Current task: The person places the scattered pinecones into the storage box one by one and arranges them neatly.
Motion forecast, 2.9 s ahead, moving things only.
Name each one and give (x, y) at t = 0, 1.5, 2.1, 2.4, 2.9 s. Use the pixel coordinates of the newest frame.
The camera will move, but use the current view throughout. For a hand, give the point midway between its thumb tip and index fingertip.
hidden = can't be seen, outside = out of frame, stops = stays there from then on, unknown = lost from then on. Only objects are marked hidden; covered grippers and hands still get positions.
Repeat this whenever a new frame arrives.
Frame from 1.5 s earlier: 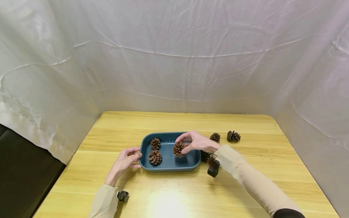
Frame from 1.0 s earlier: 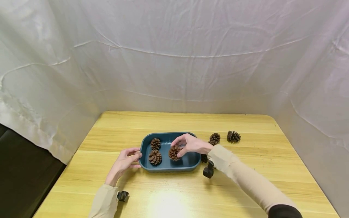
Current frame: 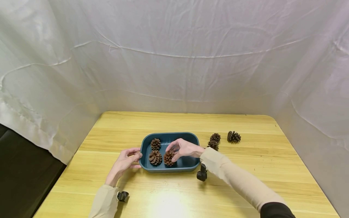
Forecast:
right hand: (170, 157) (170, 158) (170, 158) (171, 158) (176, 149)

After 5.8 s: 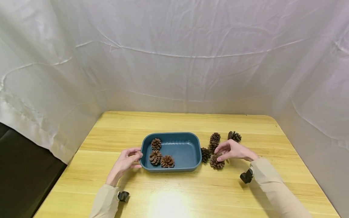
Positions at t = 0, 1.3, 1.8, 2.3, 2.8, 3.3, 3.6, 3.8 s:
brown pinecone: (217, 161) (217, 158) (215, 155) (213, 152) (208, 148) (202, 144) (199, 142) (195, 140)
right hand: (217, 157) (218, 155) (217, 151) (217, 149) (212, 144) (205, 139) (202, 137) (198, 136)

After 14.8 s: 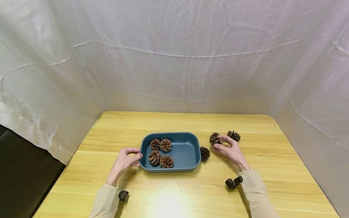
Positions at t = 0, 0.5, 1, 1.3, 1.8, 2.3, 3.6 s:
brown pinecone: (216, 142) (218, 139) (215, 136) (211, 134) (204, 134) (196, 134) hidden
right hand: (218, 142) (220, 138) (217, 134) (213, 133) (206, 132) (198, 132) unknown

